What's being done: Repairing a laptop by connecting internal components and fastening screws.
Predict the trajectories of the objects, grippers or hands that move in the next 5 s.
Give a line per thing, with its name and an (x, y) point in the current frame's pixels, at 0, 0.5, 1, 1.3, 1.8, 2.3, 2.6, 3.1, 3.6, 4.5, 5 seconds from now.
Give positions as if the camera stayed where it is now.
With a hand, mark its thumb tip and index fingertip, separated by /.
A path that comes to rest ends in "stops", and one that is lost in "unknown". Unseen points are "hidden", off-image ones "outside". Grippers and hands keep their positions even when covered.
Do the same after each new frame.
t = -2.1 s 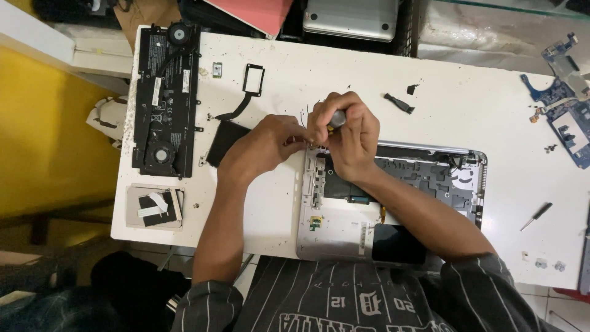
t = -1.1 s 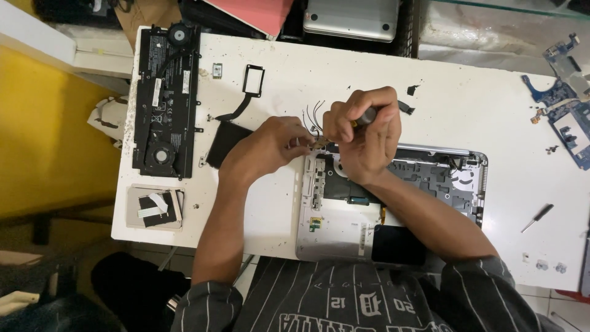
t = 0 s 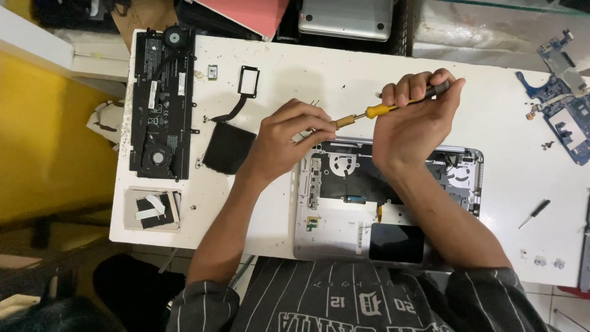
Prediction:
yellow-handled screwdriver: (380, 110) (379, 104) (399, 105) (376, 117) (374, 119) (372, 119) (371, 121) (410, 106) (480, 125) (510, 146) (516, 236)
small black brush: (394, 101) (394, 101) (394, 101) (394, 101) (394, 101) (394, 101) (394, 101) (394, 101) (394, 101) (498, 125) (508, 212)
short power jack cable with white connector: (299, 127) (309, 121) hidden hidden hidden hidden (308, 127) (296, 130) (309, 115) hidden hidden
left hand: (335, 132)/(336, 131) (327, 123)/(333, 110) (321, 132)/(304, 129) (322, 141)/(317, 137) (318, 134)/(309, 145) (318, 145)/(308, 145) (305, 143)/(303, 143) (297, 122)/(299, 138) (321, 138)/(306, 118) (374, 203)/(351, 186) (336, 219)/(317, 219)
right hand: (460, 86)/(434, 84) (437, 77)/(424, 87) (406, 110)/(412, 107) (381, 120)/(390, 117) (377, 122)/(386, 119) (377, 122)/(384, 119) (374, 125)/(379, 120) (396, 119)/(415, 107) (441, 122)/(452, 121) (491, 134)/(494, 145) (503, 217)/(502, 223)

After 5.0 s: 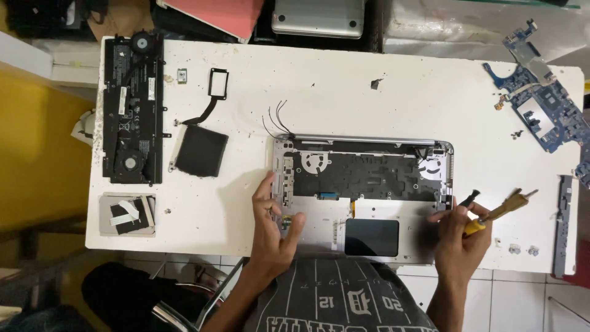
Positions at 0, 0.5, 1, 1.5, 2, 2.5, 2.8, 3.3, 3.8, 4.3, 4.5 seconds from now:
yellow-handled screwdriver: (478, 224) (478, 200) (473, 145) (467, 116) (358, 180) (369, 191) (379, 183) (371, 182) (362, 196) (339, 221) (338, 216)
silver laptop chassis: (360, 198) (352, 174) (349, 128) (350, 109) stops
small black brush: (467, 201) (462, 176) (457, 122) (451, 97) (337, 163) (334, 182) (322, 167) (316, 179) (325, 187) (344, 177) (347, 172)
short power jack cable with white connector: hidden hidden hidden hidden (320, 164) (312, 183) (296, 167) (299, 172) (298, 174) (296, 166) (297, 163)
left hand: (298, 215)/(281, 216) (283, 188)/(269, 185) (285, 134)/(266, 126) (288, 110)/(269, 101) (342, 170)/(341, 158) (336, 187)/(335, 182) (318, 170)/(315, 168) (316, 184)/(312, 180) (319, 188)/(320, 184) (329, 175)/(333, 168) (329, 171)/(332, 164)
right hand: (465, 206)/(466, 212) (462, 181)/(456, 188) (455, 129)/(450, 130) (448, 106)/(444, 105) (340, 183)/(344, 182) (351, 196)/(353, 193) (366, 186)/(367, 183) (362, 182)/(366, 175) (355, 198)/(356, 191) (330, 227)/(333, 218) (338, 224)/(341, 202)

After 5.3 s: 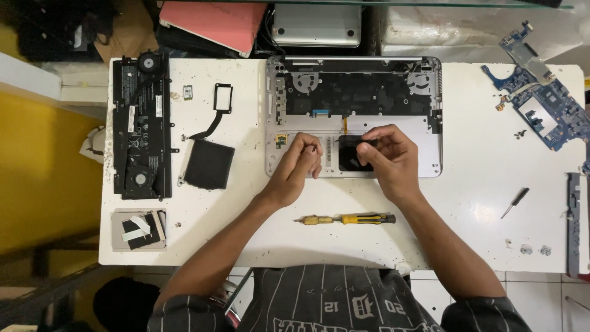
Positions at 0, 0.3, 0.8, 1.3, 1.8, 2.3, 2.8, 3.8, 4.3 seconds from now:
small black brush: (367, 144) (368, 152) (353, 161) (354, 161) (355, 165) (359, 164) (359, 163) (353, 171) (351, 171)
short power jack cable with white connector: (313, 151) (320, 154) (332, 160) (335, 159) (333, 162) (335, 164) (336, 164) (333, 160) (331, 158)
left hand: (311, 151)/(320, 154) (322, 150)/(327, 147) (329, 156)/(333, 151) (334, 164)/(338, 149) (334, 172)/(333, 155) (334, 170)/(332, 164) (337, 171)/(333, 164) (333, 162)/(329, 159) (335, 162)/(326, 161)
right hand: (361, 147)/(365, 140) (362, 151)/(368, 147) (345, 165)/(346, 158) (345, 162)/(348, 154) (349, 164)/(350, 161) (350, 161)/(351, 159) (351, 158)/(352, 156) (348, 175)/(350, 170) (348, 176)/(348, 172)

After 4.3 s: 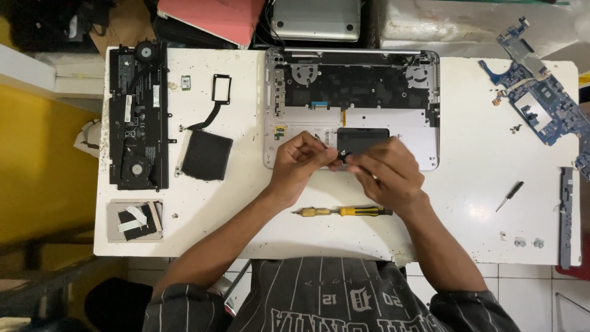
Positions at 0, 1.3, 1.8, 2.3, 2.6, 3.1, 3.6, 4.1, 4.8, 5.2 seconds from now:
small black brush: (350, 160) (368, 142) (353, 155) (348, 157) (357, 154) (357, 157) (361, 178) (354, 181) (370, 167) (347, 169)
short power jack cable with white connector: (330, 148) (334, 152) (335, 150) (331, 146) (337, 156) (336, 162) (339, 169) (340, 164) (329, 150) (328, 152)
left hand: (333, 152)/(325, 151) (334, 157)/(335, 148) (331, 157)/(330, 148) (327, 153)/(327, 144) (331, 156)/(333, 148) (332, 156)/(337, 157) (336, 161)/(341, 167) (341, 167)/(344, 152) (330, 158)/(335, 153) (327, 159)/(332, 154)
right hand: (347, 164)/(347, 161) (379, 148)/(364, 139) (353, 160)/(352, 148) (347, 160)/(344, 152) (365, 153)/(355, 151) (372, 164)/(357, 160) (354, 157)/(347, 175) (346, 160)/(336, 175) (389, 162)/(370, 154) (346, 173)/(349, 163)

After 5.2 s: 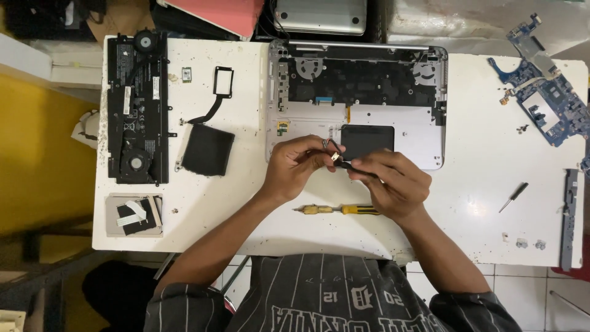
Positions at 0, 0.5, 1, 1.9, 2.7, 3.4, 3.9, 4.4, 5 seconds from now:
small black brush: (353, 168) (349, 166) (351, 157) (352, 155) (350, 165) (362, 160) (351, 160) (348, 162) (343, 160)
short power jack cable with white connector: (334, 150) (335, 151) (335, 149) (332, 138) (334, 150) (339, 160) (338, 158) stops
left hand: (332, 158)/(337, 152) (335, 158)/(337, 154) (333, 155)/(336, 155) (332, 154)/(342, 147) (332, 157)/(334, 149) (340, 160)/(342, 151) (333, 150)/(324, 150) (333, 151)/(321, 155) (333, 152)/(324, 159)
right hand: (352, 172)/(355, 162) (351, 169)/(351, 164) (357, 162)/(355, 159) (360, 159)/(358, 161) (357, 171)/(358, 171) (367, 165)/(371, 163) (355, 166)/(359, 165) (354, 169)/(355, 168) (349, 172)/(351, 171)

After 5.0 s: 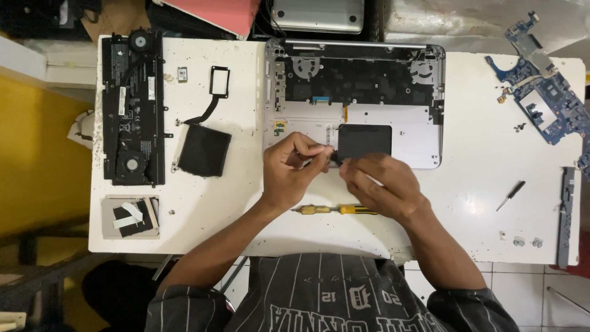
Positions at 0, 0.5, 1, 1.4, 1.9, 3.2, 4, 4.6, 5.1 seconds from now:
silver laptop chassis: (354, 103) (354, 103) (354, 103) (354, 103) (354, 103) (354, 103) (351, 118) (343, 171) (338, 175)
small black brush: (339, 160) (336, 169) (341, 160) (351, 156) (357, 160) (376, 137) (343, 175) (330, 228) (295, 120)
short power jack cable with white connector: (330, 156) (332, 155) (330, 153) (337, 149) (339, 159) hidden hidden (258, 117) (248, 108)
left hand: (329, 153)/(320, 160) (327, 151)/(317, 160) (328, 154)/(320, 159) (334, 156)/(325, 151) (333, 161)/(327, 152) (318, 191)/(322, 190) (242, 95)/(252, 95) (274, 106)/(276, 113) (260, 95)/(261, 105)
right hand: (346, 173)/(347, 172) (340, 179)/(343, 177) (345, 167)/(349, 165) (358, 161)/(357, 161) (363, 160)/(362, 155) (372, 141)/(372, 131) (351, 178)/(341, 176) (345, 236)/(325, 224) (305, 125)/(301, 121)

